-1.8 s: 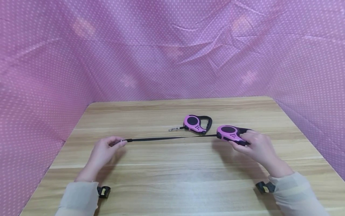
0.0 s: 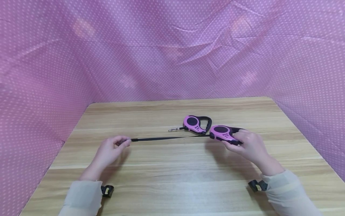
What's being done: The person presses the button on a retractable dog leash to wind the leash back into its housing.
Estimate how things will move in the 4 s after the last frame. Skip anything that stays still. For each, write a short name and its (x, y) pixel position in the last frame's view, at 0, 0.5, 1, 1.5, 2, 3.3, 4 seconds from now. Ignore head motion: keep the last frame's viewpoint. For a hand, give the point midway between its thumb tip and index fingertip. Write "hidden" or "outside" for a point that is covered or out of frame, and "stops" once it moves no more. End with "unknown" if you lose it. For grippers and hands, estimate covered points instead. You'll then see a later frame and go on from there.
pink and black retractable dog leash: (223, 133) (222, 133) (219, 134) (219, 133) (217, 134) (211, 133) (207, 132)
left hand: (128, 140) (130, 139) (131, 140) (133, 139) (134, 139) (139, 138) (142, 137)
right hand: (229, 144) (227, 145) (224, 145) (224, 144) (221, 144) (216, 144) (212, 143)

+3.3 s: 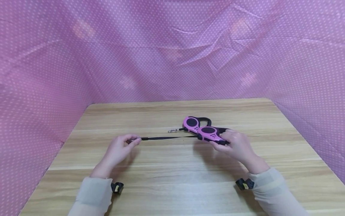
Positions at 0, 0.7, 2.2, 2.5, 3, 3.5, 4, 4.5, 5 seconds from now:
pink and black retractable dog leash: (211, 134) (207, 134) (200, 132) (199, 133) (196, 134) (195, 135) (194, 135) stops
left hand: (139, 139) (142, 138) (150, 137) (153, 137) (155, 138) (158, 139) (160, 138) stops
right hand: (215, 145) (212, 144) (205, 143) (203, 143) (201, 145) (200, 145) stops

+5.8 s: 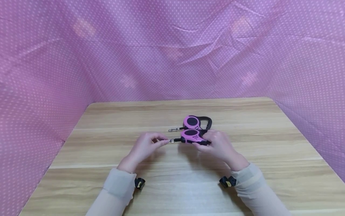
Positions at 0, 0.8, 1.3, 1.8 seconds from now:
pink and black retractable dog leash: (193, 136) (193, 140) (193, 144) (193, 147)
left hand: (166, 142) (166, 146) (165, 149) (165, 151)
right hand: (198, 146) (198, 149) (198, 157) (197, 162)

